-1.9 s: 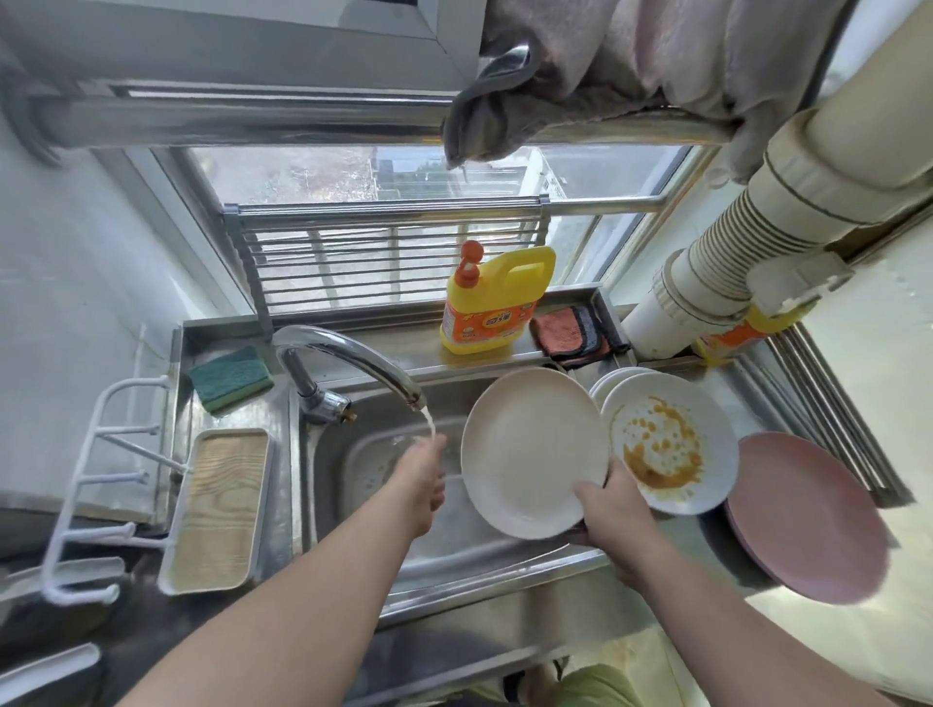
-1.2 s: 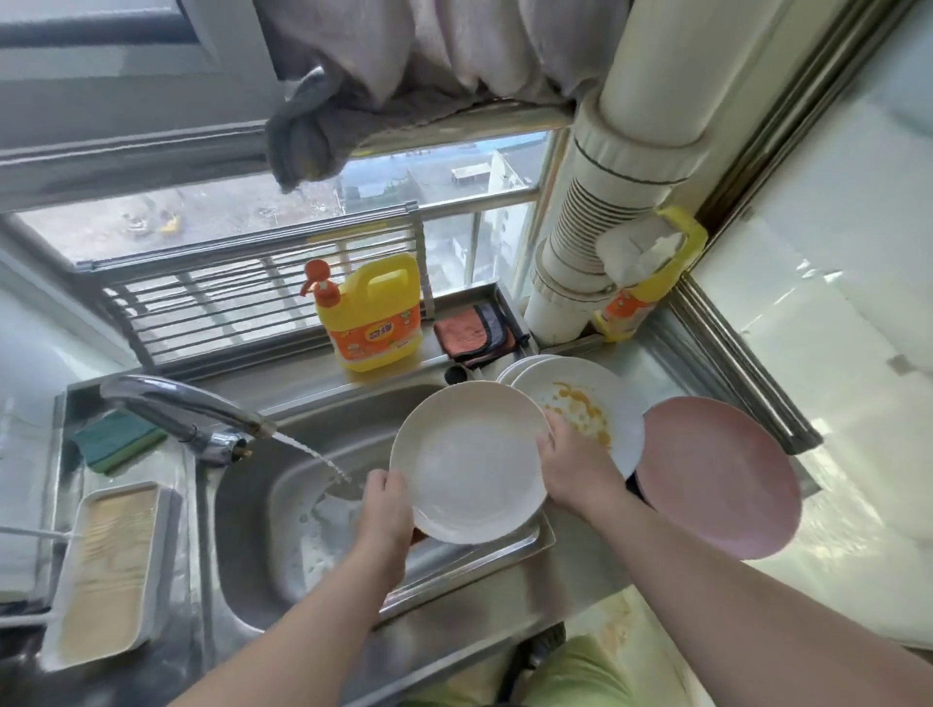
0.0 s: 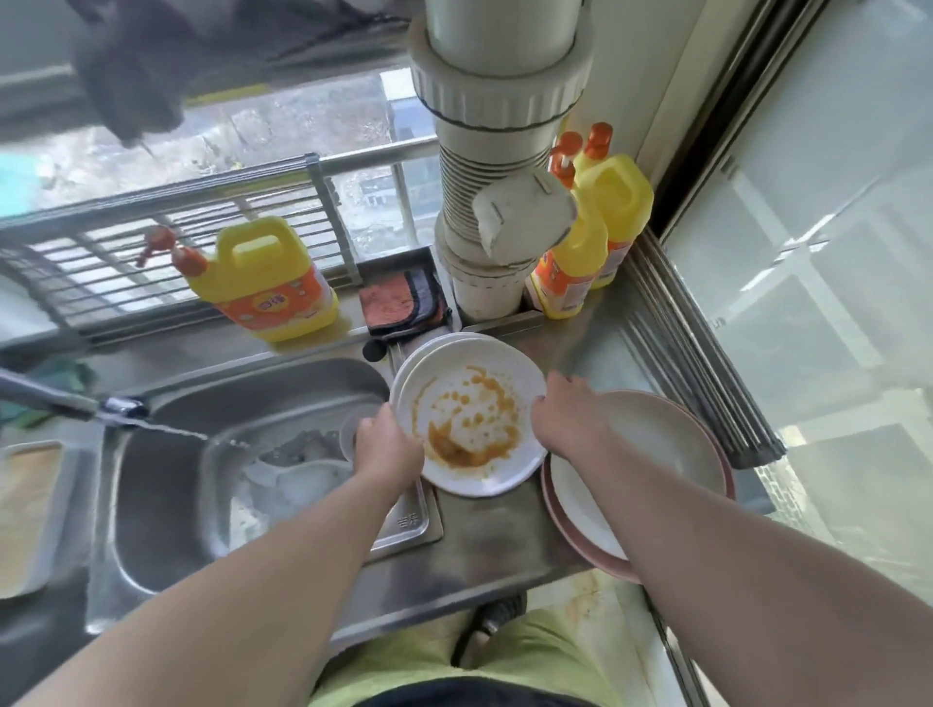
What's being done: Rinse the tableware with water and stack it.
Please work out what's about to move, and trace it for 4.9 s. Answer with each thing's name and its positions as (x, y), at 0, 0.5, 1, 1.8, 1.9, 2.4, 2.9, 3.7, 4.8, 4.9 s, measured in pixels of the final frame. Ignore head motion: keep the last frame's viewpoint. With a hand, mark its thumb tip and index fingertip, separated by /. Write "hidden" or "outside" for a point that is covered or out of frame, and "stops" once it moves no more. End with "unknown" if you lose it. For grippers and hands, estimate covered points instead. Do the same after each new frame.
larger white plate: (472, 415) (453, 427) (260, 470) (261, 451) (280, 452) (274, 474) (237, 452) (248, 463) (305, 444) (297, 439)
left hand: (404, 439)/(401, 425) (365, 434)/(385, 438) (152, 450)/(155, 470) (187, 478)/(209, 483) (204, 476)/(226, 488) (157, 493)/(168, 491) (154, 490)/(173, 461) (148, 452)/(163, 441) (231, 475)/(241, 468) (226, 478)/(234, 458)
right hand: (545, 395)/(551, 385) (513, 363)/(511, 380) (336, 441)/(334, 455) (290, 409)/(277, 395) (301, 403)/(291, 391) (340, 462)/(326, 467) (286, 423)/(279, 409) (307, 459)/(306, 457) (313, 386)/(318, 393) (310, 392)/(313, 393)

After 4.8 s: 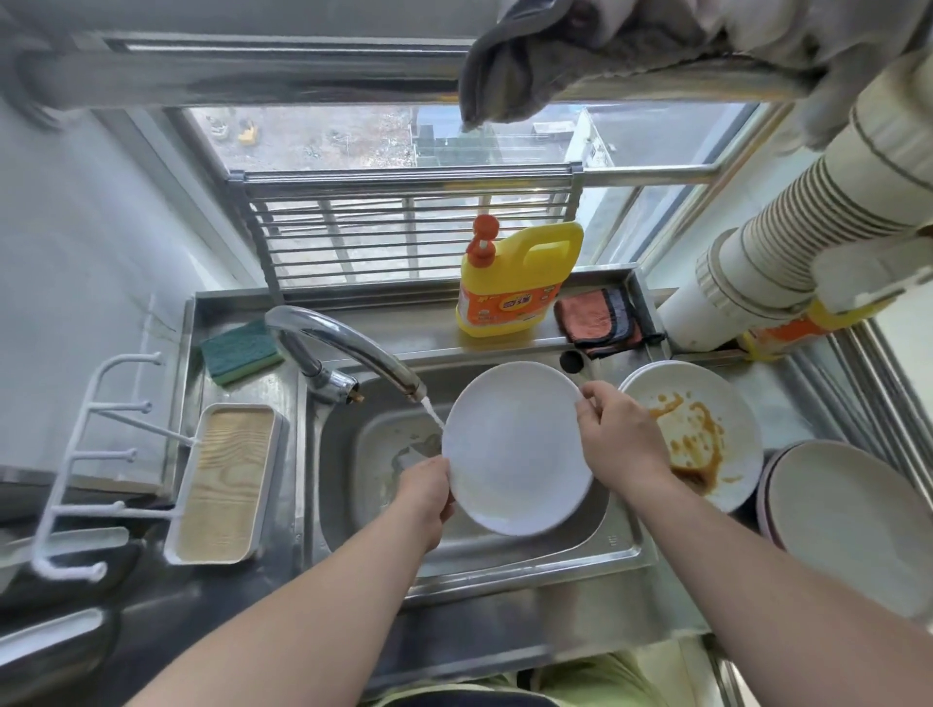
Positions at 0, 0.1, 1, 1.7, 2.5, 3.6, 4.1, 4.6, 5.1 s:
larger white plate: (519, 448) (510, 441) (391, 445) (486, 471) (394, 449) (445, 457) (465, 452) (508, 438) (479, 446)
left hand: (450, 469)/(461, 463) (445, 471)/(452, 451) (335, 387)/(344, 374) (403, 483)/(419, 472) (311, 404)/(314, 421) (383, 471)/(430, 489) (377, 455)/(411, 467) (425, 403)/(446, 411) (429, 397)/(439, 402)
right hand: (583, 396)/(576, 403) (577, 402)/(571, 402) (451, 456)/(440, 459) (560, 420)/(559, 439) (468, 414)/(469, 435) (460, 404)/(466, 425) (510, 398)/(508, 418) (580, 399)/(560, 395) (539, 424)/(523, 426)

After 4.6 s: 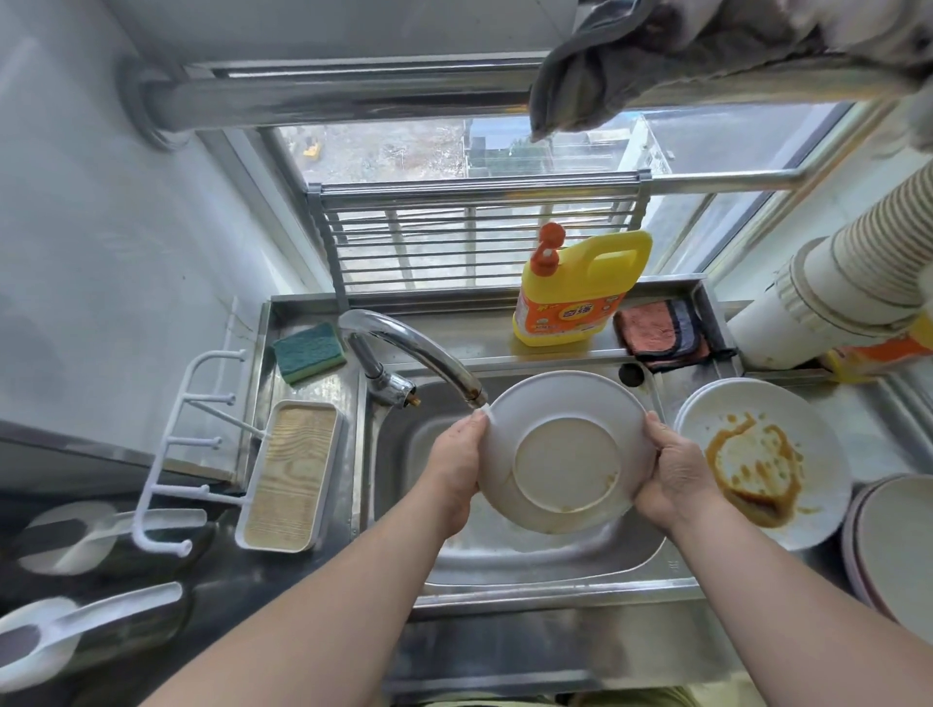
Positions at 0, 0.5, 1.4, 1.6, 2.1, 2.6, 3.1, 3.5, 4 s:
larger white plate: (564, 450) (533, 457) (457, 454) (455, 465) (484, 464) (553, 438) (500, 472) (455, 458) (557, 429)
left hand: (480, 410)/(501, 418) (486, 404)/(496, 409) (422, 484)/(427, 477) (413, 504)/(422, 496) (442, 493)/(444, 474) (467, 417)/(496, 435) (426, 422)/(444, 432) (387, 426)/(405, 438) (456, 407)/(509, 428)
right hand: (642, 414)/(620, 408) (595, 438)/(578, 439) (514, 445)/(504, 428) (505, 436)/(496, 428) (541, 420)/(534, 430) (631, 421)/(618, 425) (552, 468)/(541, 467) (513, 433)/(500, 436) (659, 380)/(620, 385)

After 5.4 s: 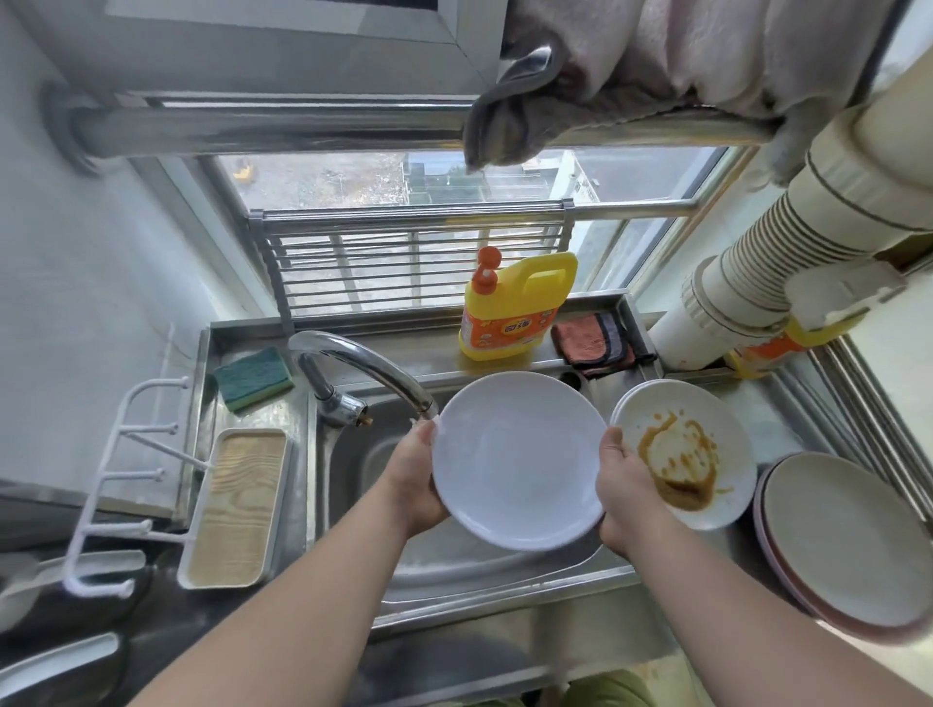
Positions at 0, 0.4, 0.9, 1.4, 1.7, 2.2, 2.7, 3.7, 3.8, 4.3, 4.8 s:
larger white plate: (520, 459) (425, 470) (464, 518) (586, 474) (763, 482) (788, 531) (796, 536) stops
smaller white plate: (685, 453) (685, 453) (685, 453) (685, 453) (685, 453) (685, 453) (685, 453) (557, 474) (514, 481) (430, 466) (511, 498)
left hand: (443, 412)/(484, 424) (381, 425)/(402, 414) (417, 554)/(435, 553) (549, 467)/(559, 466) (758, 467)/(753, 447) (782, 518)/(779, 480) (718, 473)/(727, 458) (483, 468)/(495, 468) (445, 465)/(456, 472) (361, 475)/(379, 481) (437, 498)/(467, 523)
right hand: (610, 426)/(589, 430) (513, 444)/(501, 445) (549, 474)/(537, 496) (706, 442)/(680, 436) outside/(930, 456) outside/(932, 531) (870, 504)/(846, 473) (634, 431)/(632, 451) (590, 449)/(582, 460) (494, 429)/(486, 436) (550, 432)/(546, 447)

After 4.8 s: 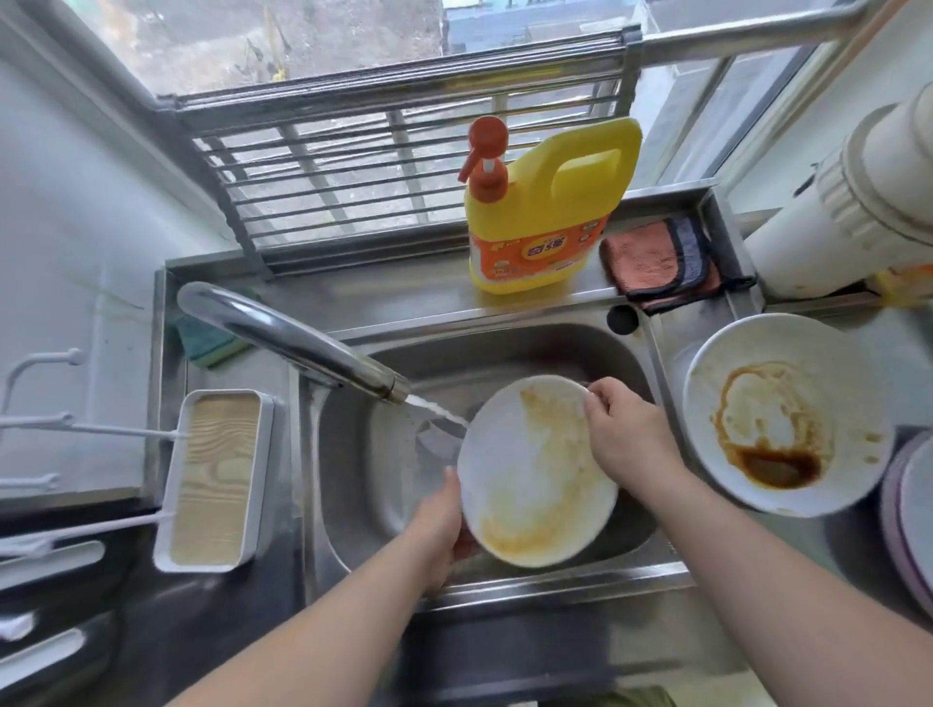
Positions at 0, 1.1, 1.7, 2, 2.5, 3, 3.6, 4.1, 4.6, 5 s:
smaller white plate: (536, 471) (439, 462) (514, 428) (527, 413) (446, 410) (485, 394) (484, 410) (416, 476) (512, 454) (541, 422)
left hand: (447, 466)/(485, 493) (346, 458)/(370, 462) (416, 441)/(458, 446) (420, 418)/(460, 424) (336, 402)/(382, 394) (368, 419)/(422, 410) (401, 398)/(430, 399) (324, 419)/(358, 408) (428, 441)/(457, 442) (449, 405)/(479, 424)
right hand: (590, 392)/(584, 410) (514, 427)/(500, 433) (585, 378)/(574, 376) (605, 364)/(596, 363) (526, 388)/(513, 384) (567, 338)/(543, 341) (554, 379)/(539, 377) (494, 447)/(473, 457) (580, 390)/(564, 391) (617, 364)/(603, 349)

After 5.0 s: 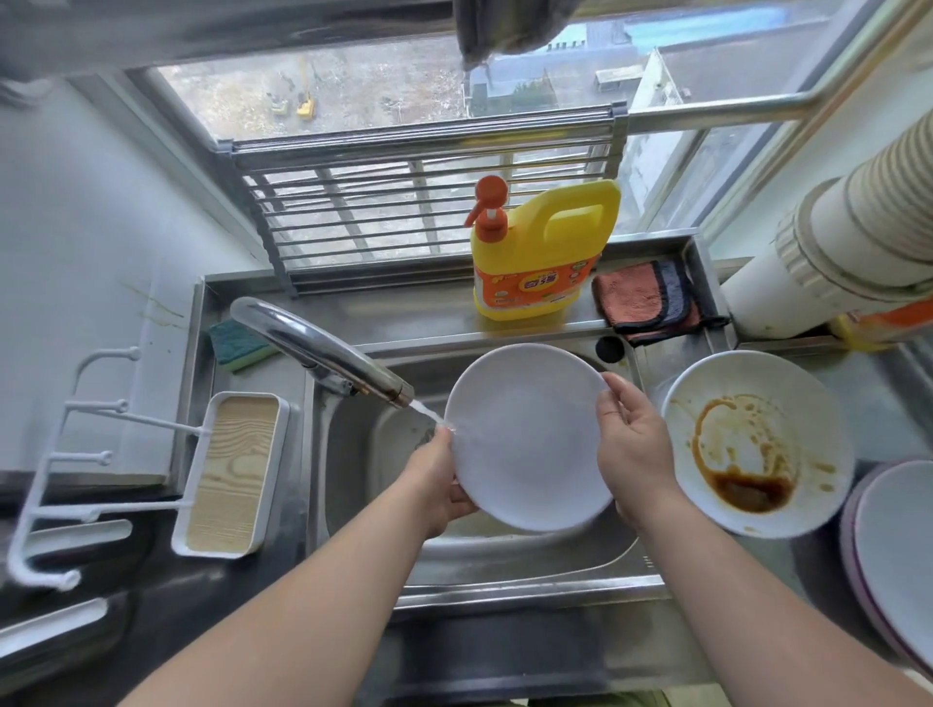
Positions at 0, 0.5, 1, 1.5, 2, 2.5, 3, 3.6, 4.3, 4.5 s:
smaller white plate: (531, 436) (436, 457) (468, 460) (456, 435) (538, 415) (571, 438) (508, 439) (445, 422) (400, 478) (400, 478)
left hand: (449, 417)/(476, 437) (374, 407)/(395, 393) (396, 455)/(411, 436) (409, 496)/(408, 441) (454, 423)/(475, 416) (457, 387)/(462, 422) (428, 367)/(458, 399) (393, 445)/(414, 432) (367, 508)/(373, 503) (364, 505)/(370, 500)
right hand: (600, 387)/(589, 374) (481, 452)/(481, 440) (540, 442)/(528, 440) (527, 463)/(524, 435) (614, 419)/(594, 387) (651, 442)/(639, 411) (578, 448)/(540, 421) (536, 430)/(536, 413) (431, 399)/(430, 415) (417, 432)/(425, 420)

